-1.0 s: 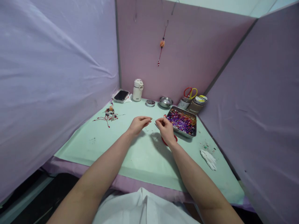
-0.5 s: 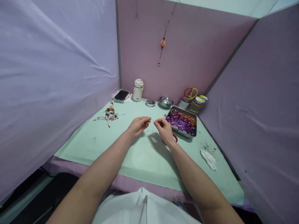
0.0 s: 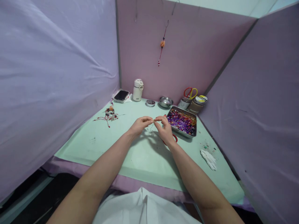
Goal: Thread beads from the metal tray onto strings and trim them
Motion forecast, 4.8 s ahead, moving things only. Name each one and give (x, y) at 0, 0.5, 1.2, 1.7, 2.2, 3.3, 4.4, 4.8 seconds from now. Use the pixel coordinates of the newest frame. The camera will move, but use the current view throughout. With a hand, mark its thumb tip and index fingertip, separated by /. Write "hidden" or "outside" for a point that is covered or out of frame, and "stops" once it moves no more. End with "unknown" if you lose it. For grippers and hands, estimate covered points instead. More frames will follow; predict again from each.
right hand: (156, 121)/(155, 121) (157, 121)/(156, 122) (160, 120)/(160, 122) (159, 121)/(159, 121) (154, 123)/(153, 125) (153, 125)/(152, 127) (154, 126)/(153, 126) (156, 122)/(155, 123)

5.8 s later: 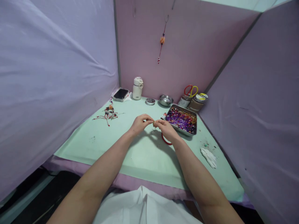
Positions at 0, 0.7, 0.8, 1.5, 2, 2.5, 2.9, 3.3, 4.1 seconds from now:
right hand: (154, 123)/(153, 126) (155, 121)/(155, 122) (156, 121)/(155, 122) (158, 120)/(157, 122) (154, 123)/(152, 121) (149, 126)/(146, 127) (140, 136)/(136, 137) (141, 132)/(140, 134) (150, 124)/(150, 129)

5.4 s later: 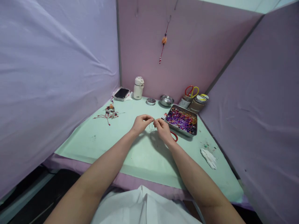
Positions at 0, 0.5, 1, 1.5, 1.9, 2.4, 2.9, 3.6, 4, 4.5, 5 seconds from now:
thin dark string: (152, 124) (153, 124) (153, 123) (154, 123) (154, 123) (157, 122) (160, 123) (156, 123) (156, 119) stops
left hand: (154, 119)/(154, 120) (153, 119)/(153, 120) (153, 119)/(154, 120) (155, 119)/(155, 120) (155, 119)/(155, 121) (156, 123)/(156, 124) (158, 126)/(158, 127) (157, 123)/(158, 124) (155, 119)/(154, 120) stops
right hand: (155, 120)/(155, 126) (155, 120)/(155, 126) (155, 120)/(155, 126) (155, 119)/(154, 120) (156, 120)/(156, 119) (167, 113)/(168, 114) (174, 111)/(175, 112) (158, 118)/(160, 121) (160, 118)/(160, 118) (157, 118)/(157, 119) (157, 120)/(157, 121)

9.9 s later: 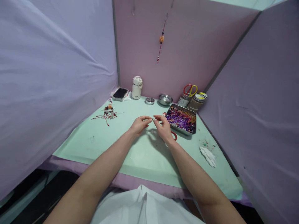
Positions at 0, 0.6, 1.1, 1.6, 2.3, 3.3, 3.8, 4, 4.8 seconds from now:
left hand: (154, 120)/(152, 119) (153, 118)/(151, 119) (152, 119)/(150, 119) (152, 116)/(153, 117) (153, 121)/(152, 123) (152, 118)/(152, 122) (147, 116)/(145, 118) (143, 114)/(141, 115) (141, 113)/(138, 114)
right hand: (155, 120)/(154, 117) (159, 119)/(158, 120) (159, 118)/(160, 116) (154, 119)/(154, 123) (154, 120)/(155, 124) (154, 120)/(155, 124) (156, 121)/(154, 124) (162, 116)/(162, 121) (166, 115)/(165, 117)

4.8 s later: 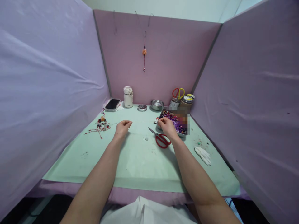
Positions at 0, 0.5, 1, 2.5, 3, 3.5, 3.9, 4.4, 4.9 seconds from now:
thin dark string: (144, 122) (144, 122) (144, 123) (149, 130) (148, 129) (147, 129) (146, 129) stops
left hand: (134, 121)/(131, 123) (133, 122)/(131, 123) (131, 122)/(130, 123) (149, 130)/(148, 132) (147, 129)/(147, 131) (147, 129)/(147, 131) (145, 128)/(145, 130) stops
right hand: (158, 120)/(158, 123) (159, 121)/(160, 123) (161, 125)/(159, 126) (152, 130)/(150, 131) (150, 129)/(148, 129) (148, 129)/(148, 131) (161, 124)/(159, 124) (173, 124)/(171, 124) (171, 125)/(170, 126)

